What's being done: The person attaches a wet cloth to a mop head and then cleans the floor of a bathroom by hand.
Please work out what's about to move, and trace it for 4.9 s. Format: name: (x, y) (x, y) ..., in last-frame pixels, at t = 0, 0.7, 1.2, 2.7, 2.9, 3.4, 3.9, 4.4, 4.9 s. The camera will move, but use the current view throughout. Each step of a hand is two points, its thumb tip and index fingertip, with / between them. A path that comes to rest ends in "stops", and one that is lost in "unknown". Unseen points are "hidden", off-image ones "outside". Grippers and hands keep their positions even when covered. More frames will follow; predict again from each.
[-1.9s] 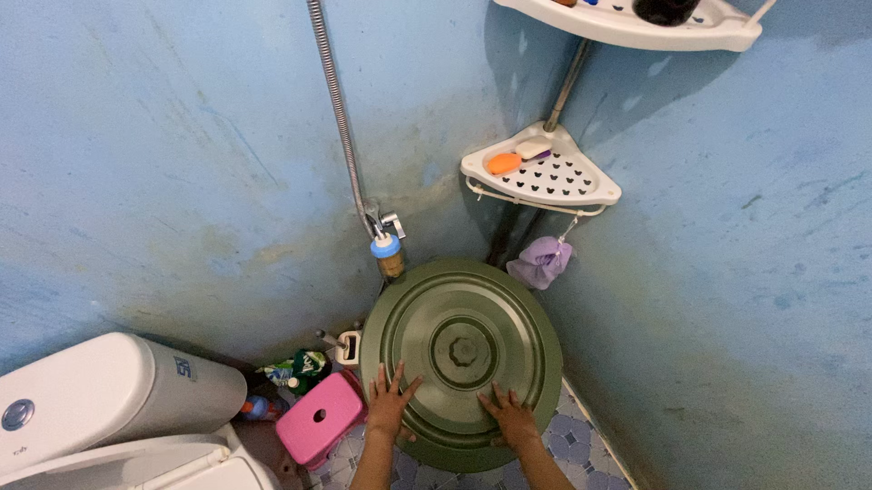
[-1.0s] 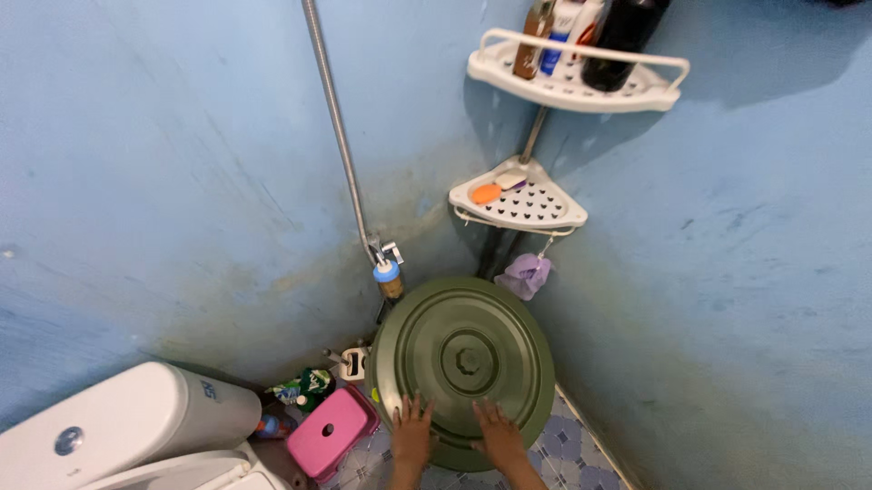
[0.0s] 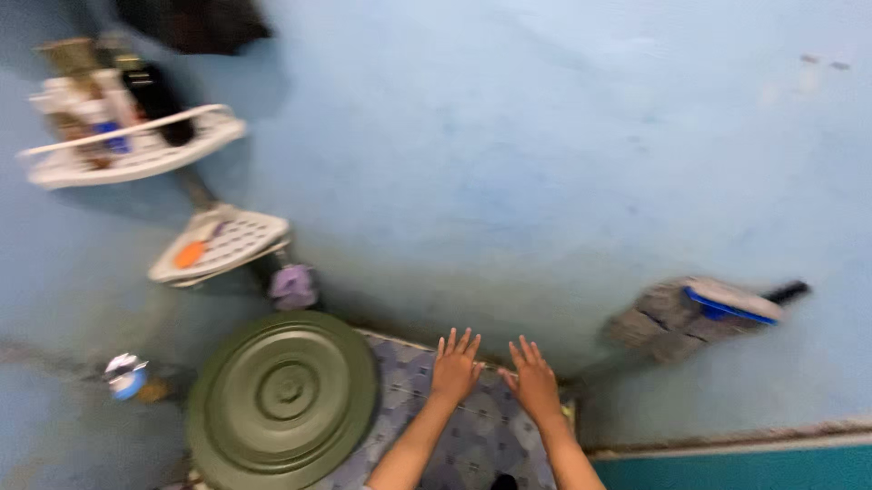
string mop with grey handle and blue clamp: (698, 316) (715, 336) (704, 339) outside outside outside outside outside outside
left hand: (481, 366)/(477, 335) (656, 387)/(654, 363) (609, 406)/(605, 377) outside outside outside outside outside outside
right hand: (500, 371)/(512, 342) (680, 346)/(684, 352) (665, 353)/(669, 363) outside outside outside outside outside outside

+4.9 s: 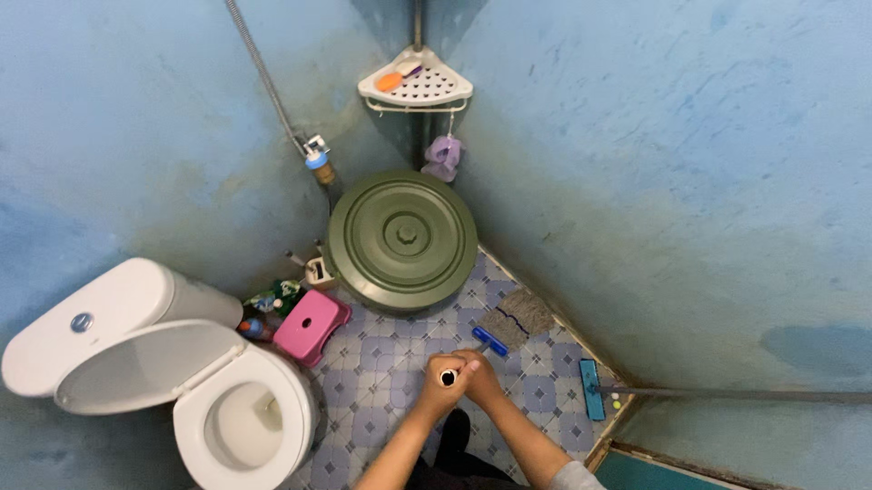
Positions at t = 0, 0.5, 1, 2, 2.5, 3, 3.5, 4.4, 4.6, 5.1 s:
string mop with grey handle and blue clamp: (485, 347) (477, 350) (396, 381) (483, 346) (447, 363) (331, 391) (401, 344) (357, 365) (306, 393) (362, 380)
left hand: (476, 365)/(457, 382) (459, 367)/(440, 380) (332, 434)/(321, 441) (424, 384)/(421, 390) (396, 411)/(389, 420) (203, 447)/(208, 479) (304, 394)/(315, 424) (261, 404)/(261, 442) (201, 464)/(200, 475) (259, 428)/(262, 460)
right hand: (448, 370)/(450, 364) (435, 366)/(440, 366) (341, 411)/(348, 414) (430, 383)/(430, 378) (393, 391)/(398, 391) (266, 432)/(284, 428) (361, 401)/(357, 390) (320, 410)/(313, 398) (269, 431)/(272, 424) (316, 426)/(317, 411)

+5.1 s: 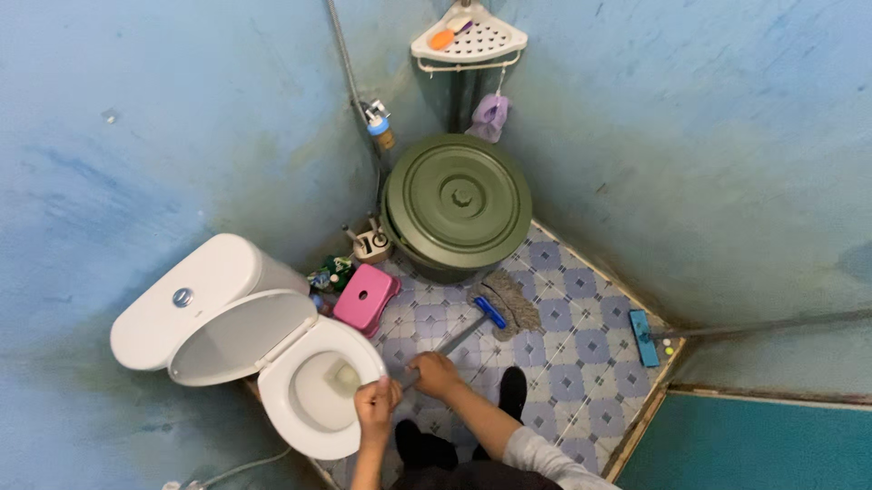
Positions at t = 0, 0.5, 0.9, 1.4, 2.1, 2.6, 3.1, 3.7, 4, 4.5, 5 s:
string mop with grey handle and blue clamp: (461, 336) (578, 305) (531, 318) (441, 355) (568, 299) (649, 257) (637, 230) (623, 230) (607, 216) stops
left hand: (383, 377)/(387, 407) (549, 340)/(531, 360) (474, 352)/(461, 375) (363, 381)/(356, 412) (608, 302)/(614, 280) (663, 263)/(665, 248) (615, 280)/(613, 266) (565, 277)/(563, 267) (477, 258)/(479, 257) (430, 249)/(421, 259) (442, 229)/(443, 230)
right hand: (413, 383)/(411, 369) (536, 340)/(536, 336) (480, 355)/(481, 348) (387, 389)/(391, 384) (563, 302)/(571, 294) (695, 218)/(700, 218) (679, 186)/(683, 181) (664, 190)/(702, 185) (565, 231)/(581, 218) (470, 272)/(462, 249) (480, 247)/(467, 225)

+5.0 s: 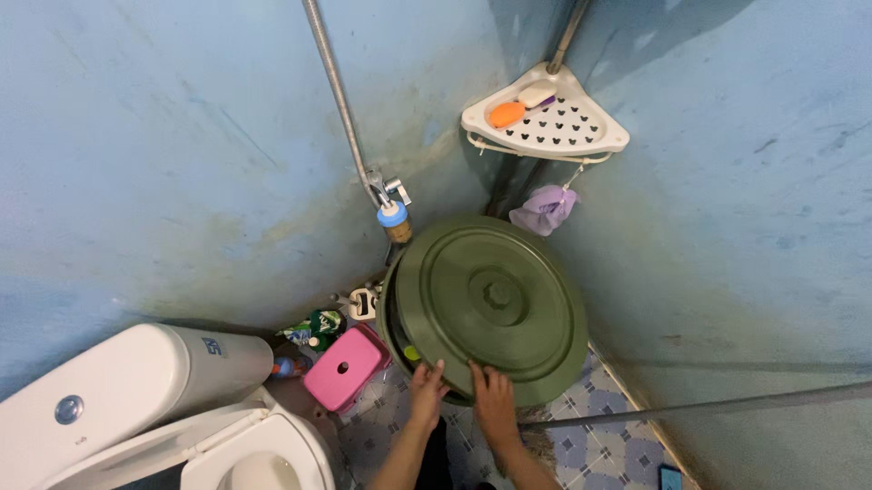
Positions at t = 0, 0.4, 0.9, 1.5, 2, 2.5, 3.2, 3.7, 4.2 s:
round olive-green bucket lid: (493, 302) (538, 288) (571, 311) (577, 311) (568, 318) (518, 301) (481, 306) (472, 306) (466, 312)
lime-green water dipper: (411, 353) (411, 353) (470, 308) (468, 326) (472, 333) hidden hidden hidden hidden
left hand: (439, 361)/(442, 356) (443, 348)/(441, 347) (452, 333)/(476, 308) (453, 366)/(468, 338) (448, 352)/(458, 323) (391, 350)/(387, 314) (353, 393)/(346, 361) (355, 401)/(348, 369) (486, 393)/(493, 368)
right hand: (484, 392)/(474, 361) (557, 365)/(551, 322) (587, 392)/(590, 349) (584, 394)/(591, 352) (567, 394)/(575, 358) (460, 369)/(485, 343) (412, 379)/(424, 350) (407, 379)/(412, 347) (659, 410)/(682, 402)

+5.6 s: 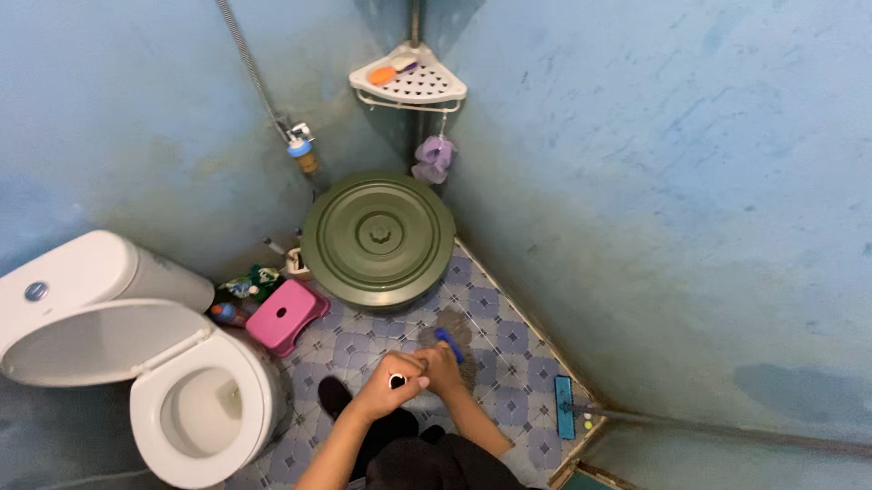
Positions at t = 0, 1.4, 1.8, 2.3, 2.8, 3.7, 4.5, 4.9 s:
string mop with grey handle and blue clamp: (443, 346) (315, 407) (399, 348) (419, 339) (308, 451) (295, 409) (264, 479) (276, 451)
left hand: (426, 384)/(401, 386) outside (305, 416)/(310, 429) (342, 420)/(346, 423) outside outside outside outside
right hand: (409, 368)/(413, 361) outside/(231, 479) (342, 396)/(336, 384) (359, 392)/(352, 387) outside outside outside outside

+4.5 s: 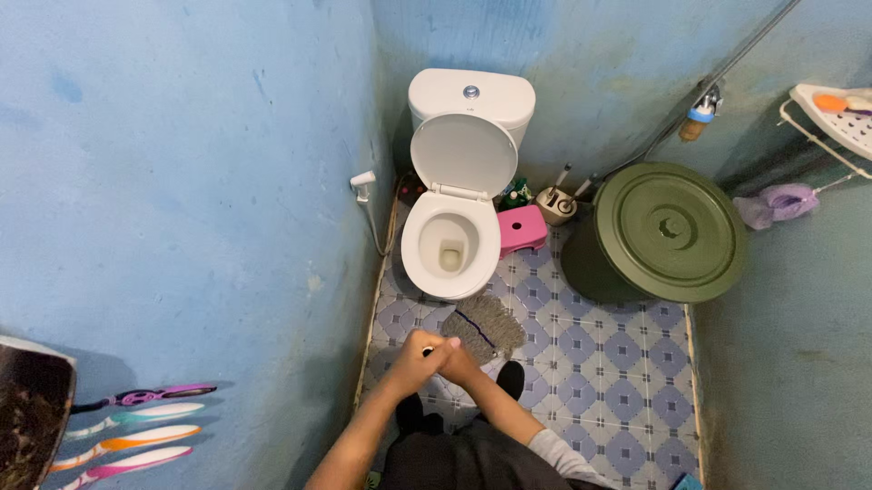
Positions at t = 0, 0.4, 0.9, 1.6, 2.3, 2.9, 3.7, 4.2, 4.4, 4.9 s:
string mop with grey handle and blue clamp: (470, 333) (493, 326) (535, 324) (595, 365) (735, 406) (804, 467) (747, 437) (684, 418) (681, 428) (666, 458)
left hand: (455, 345)/(433, 363) (480, 377)/(464, 385) (522, 356)/(498, 366) (618, 410)/(585, 405) (759, 413)/(715, 412) outside (784, 456)/(735, 427) (648, 431)/(633, 412) (615, 426)/(599, 406) (682, 450)/(646, 426)
right hand: (426, 355)/(430, 351) (461, 345)/(467, 351) (495, 339)/(504, 342) (567, 365)/(567, 367) (670, 388)/(672, 389) (744, 439)/(735, 440) (673, 406)/(672, 405) (630, 392)/(620, 400) (615, 393)/(614, 405) (620, 414)/(614, 419)

